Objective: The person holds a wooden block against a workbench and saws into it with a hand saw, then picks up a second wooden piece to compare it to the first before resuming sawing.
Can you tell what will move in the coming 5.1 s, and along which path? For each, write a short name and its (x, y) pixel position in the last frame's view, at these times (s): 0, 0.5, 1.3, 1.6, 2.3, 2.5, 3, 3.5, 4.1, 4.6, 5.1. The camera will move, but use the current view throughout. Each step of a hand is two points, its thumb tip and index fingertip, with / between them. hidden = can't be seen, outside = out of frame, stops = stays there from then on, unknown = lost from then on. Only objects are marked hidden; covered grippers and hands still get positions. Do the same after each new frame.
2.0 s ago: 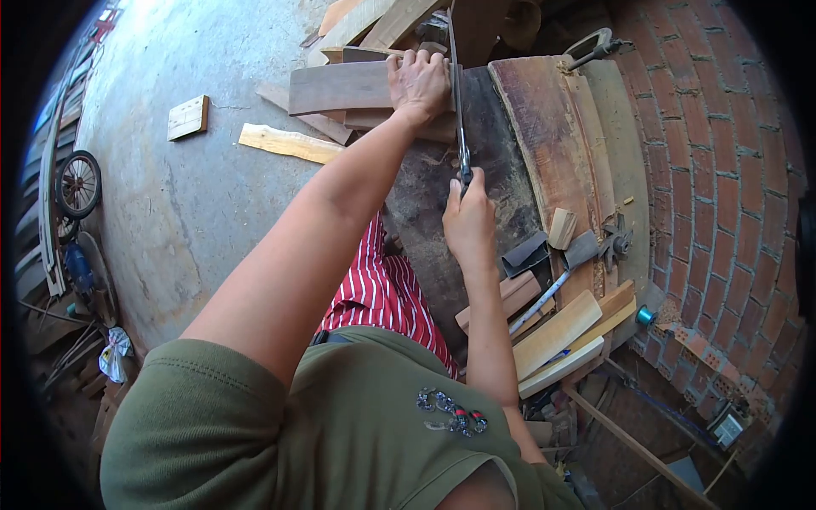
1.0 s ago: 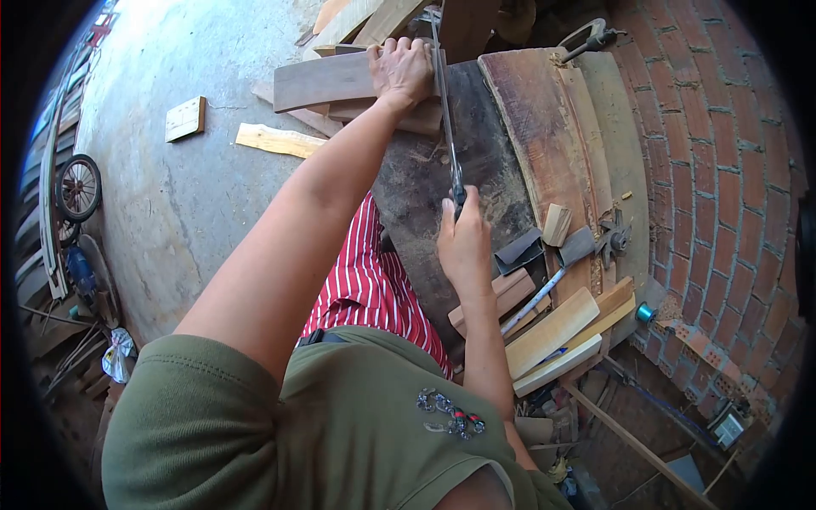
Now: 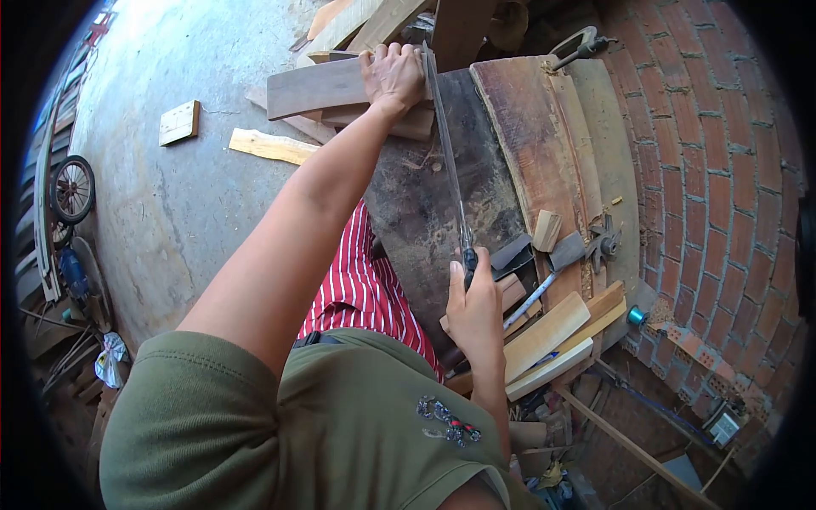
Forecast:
hand saw with dark handle: (450, 163) (445, 136) (446, 159) (434, 122) (439, 127) (438, 135) (441, 161) (442, 163) (435, 113) (434, 107) (434, 104)
right hand: (457, 258)/(466, 245) (448, 213)/(457, 210) (451, 232)/(460, 225) (438, 186)/(447, 185) (443, 185)/(451, 183) (443, 205)/(451, 204) (445, 249)/(454, 242) (446, 245)/(454, 240) (434, 162)/(444, 163) (438, 152)/(448, 155) (436, 155)/(447, 154)

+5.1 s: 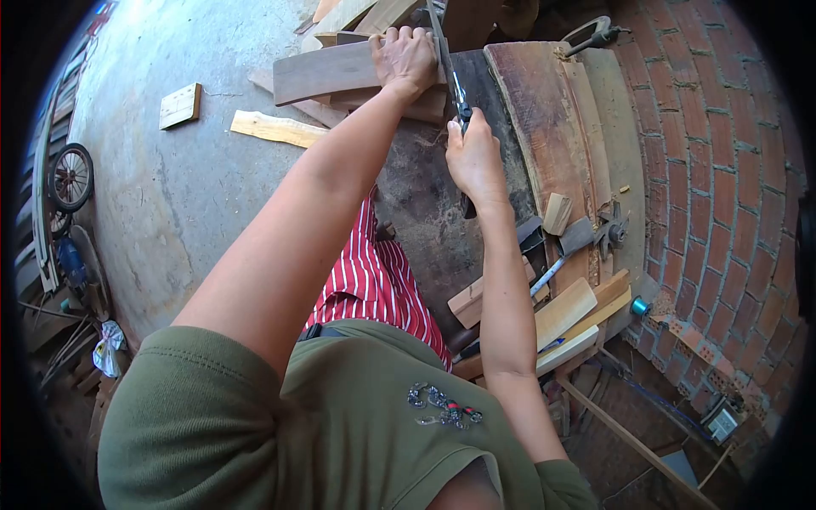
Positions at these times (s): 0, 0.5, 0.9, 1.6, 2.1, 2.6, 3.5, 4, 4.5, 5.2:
hand saw with dark handle: (453, 79) (451, 78) (451, 83) (454, 120) (452, 95) (447, 90) (446, 99) (444, 102) (444, 122) (443, 88)
right hand: (454, 129)/(464, 130) (452, 131)/(462, 133) (450, 125)/(460, 126) (455, 188)/(465, 183) (446, 155)/(457, 153) (440, 151)/(450, 150) (441, 154)/(453, 150) (439, 168)/(447, 165) (435, 206)/(446, 199) (435, 154)/(443, 151)

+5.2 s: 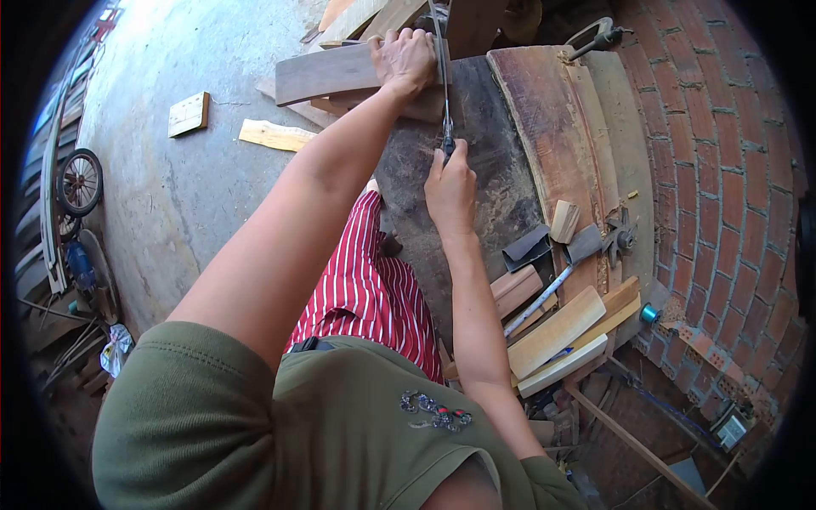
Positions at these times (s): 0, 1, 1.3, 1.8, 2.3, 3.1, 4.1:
hand saw with dark handle: (445, 96) (446, 120) (445, 89) (447, 94) (447, 108) (451, 82) (453, 88)
right hand: (438, 163)/(446, 159) (439, 189)/(443, 191) (437, 145)/(444, 147) (438, 146)/(445, 145) (438, 173)/(446, 174) (443, 142)/(454, 142) (444, 148)/(454, 145)

